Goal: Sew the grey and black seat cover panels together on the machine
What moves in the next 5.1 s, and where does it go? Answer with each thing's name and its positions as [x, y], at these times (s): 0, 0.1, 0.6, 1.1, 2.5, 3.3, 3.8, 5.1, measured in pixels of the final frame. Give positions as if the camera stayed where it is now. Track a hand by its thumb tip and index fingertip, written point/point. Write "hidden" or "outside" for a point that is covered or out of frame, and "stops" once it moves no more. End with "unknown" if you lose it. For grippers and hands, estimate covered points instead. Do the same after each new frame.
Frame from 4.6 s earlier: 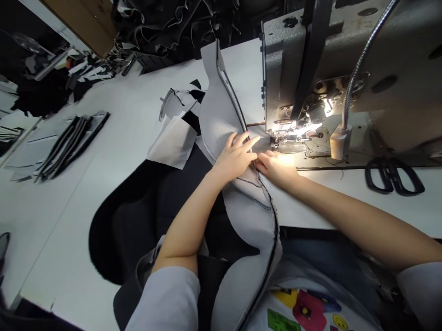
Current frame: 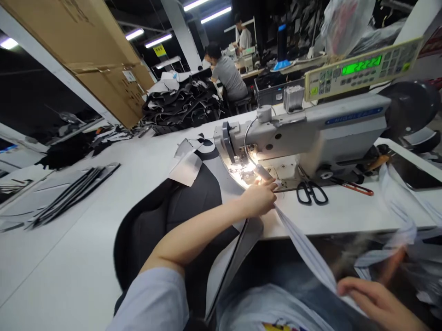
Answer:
grey and black seat cover: [186, 221] [187, 215] [193, 215] [190, 200] [191, 202] [190, 205] [192, 197] [192, 187]
long white fabric strip: [309, 253] [301, 260] [280, 228] [261, 219] [258, 221] [263, 224] [262, 220] [263, 234]
left hand: [271, 207]/[270, 207] [268, 206]/[267, 206] [254, 198]/[247, 184] [243, 196]/[240, 183] [241, 190]/[244, 186] [243, 189]/[243, 193] [242, 184]/[243, 188] [240, 203]/[240, 199]
right hand: [348, 288]/[345, 294] [335, 311]/[334, 317] [263, 202]/[259, 200] [245, 187]/[243, 184] [249, 188]/[245, 186] [245, 185]/[242, 184] [248, 183]/[243, 184] [236, 224]/[236, 223]

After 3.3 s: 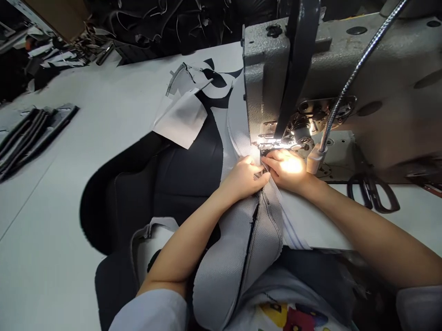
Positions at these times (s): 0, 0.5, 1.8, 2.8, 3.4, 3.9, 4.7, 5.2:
grey and black seat cover: [186, 188] [188, 178] [187, 166] [186, 166] [190, 161] [189, 154] [185, 159] [181, 158]
long white fabric strip: [290, 222] [295, 223] [290, 236] [288, 211] [287, 213] [285, 211] [295, 237] [294, 237]
left hand: [267, 174]/[265, 176] [266, 165]/[264, 168] [263, 195]/[260, 185] [264, 195]/[266, 181] [266, 181]/[267, 177] [261, 168]/[262, 171] [221, 205]/[224, 188] [253, 222]/[246, 238]
right hand: [268, 165]/[262, 162] [275, 164]/[267, 164] [252, 218]/[253, 217] [276, 162]/[270, 166] [272, 167]/[262, 164] [272, 165]/[260, 160] [268, 202]/[264, 204] [249, 213]/[252, 203]

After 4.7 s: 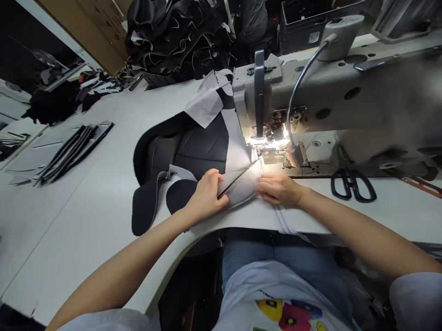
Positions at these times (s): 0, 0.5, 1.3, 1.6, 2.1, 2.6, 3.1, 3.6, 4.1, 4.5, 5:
grey and black seat cover: [195, 156] [193, 155] [196, 157] [195, 159] [196, 159] [192, 177] [197, 172] [196, 167] [197, 166] [195, 162] [194, 159]
long white fabric strip: [282, 219] [285, 223] [253, 218] [273, 199] [279, 213] [264, 173] [291, 211] [279, 209] [274, 206] [278, 208] [274, 207]
left hand: [223, 196]/[225, 182] [246, 205]/[240, 215] [248, 200]/[254, 174] [257, 201]/[257, 178] [208, 215]/[203, 212] [282, 235]/[273, 232] [255, 196]/[257, 171] [255, 190]/[259, 171] [255, 189]/[258, 168] [259, 181]/[259, 164] [250, 209]/[257, 186]
right hand: [260, 191]/[257, 193] [246, 204]/[250, 196] [248, 193]/[250, 198] [267, 213]/[273, 219] [257, 177]/[255, 178] [262, 191]/[262, 194] [271, 194]/[285, 197] [265, 165]/[262, 164] [264, 164]/[259, 158] [263, 164]/[260, 161] [265, 166]/[258, 163]

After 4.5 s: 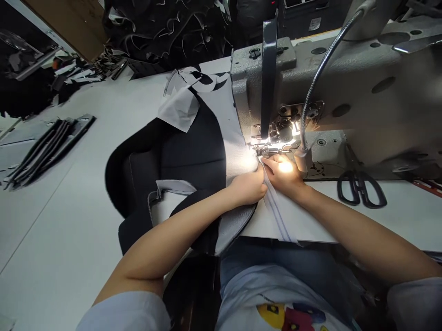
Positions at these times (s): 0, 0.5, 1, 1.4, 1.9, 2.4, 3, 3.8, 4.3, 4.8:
grey and black seat cover: [188, 164] [186, 161] [186, 163] [188, 162] [182, 154] [183, 150] [183, 141] [185, 134] [178, 134] [174, 139]
long white fabric strip: [279, 211] [275, 210] [275, 209] [278, 212] [279, 212] [280, 214] [285, 216] [291, 210] [295, 210] [300, 214]
black scissors: [358, 182] [358, 182] [358, 182] [358, 182] [358, 182] [358, 182] [358, 182] [358, 182] [353, 184] [352, 196]
left hand: [260, 185]/[259, 165] [250, 217]/[258, 191] [254, 204]/[258, 189] [261, 208]/[263, 186] [256, 185]/[260, 172] [244, 200]/[257, 186] [251, 180]/[255, 177] [255, 166]/[257, 165] [254, 165]/[251, 161] [242, 176]/[245, 178]
right hand: [264, 165]/[260, 161] [266, 168]/[258, 164] [270, 165]/[266, 162] [265, 168]/[260, 168] [265, 170]/[259, 169] [266, 165]/[264, 166] [264, 169]/[257, 167] [263, 169]/[257, 163] [354, 194]/[343, 186] [350, 200]/[356, 186]

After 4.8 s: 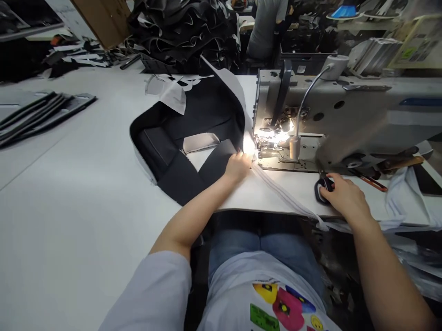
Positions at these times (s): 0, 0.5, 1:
grey and black seat cover: [193, 124] [178, 137] [178, 135]
long white fabric strip: [287, 198] [268, 190] [271, 197]
black scissors: [324, 187] [290, 192] [273, 182]
right hand: [322, 187]/[326, 179] [286, 190]/[280, 178] [269, 179]/[269, 177]

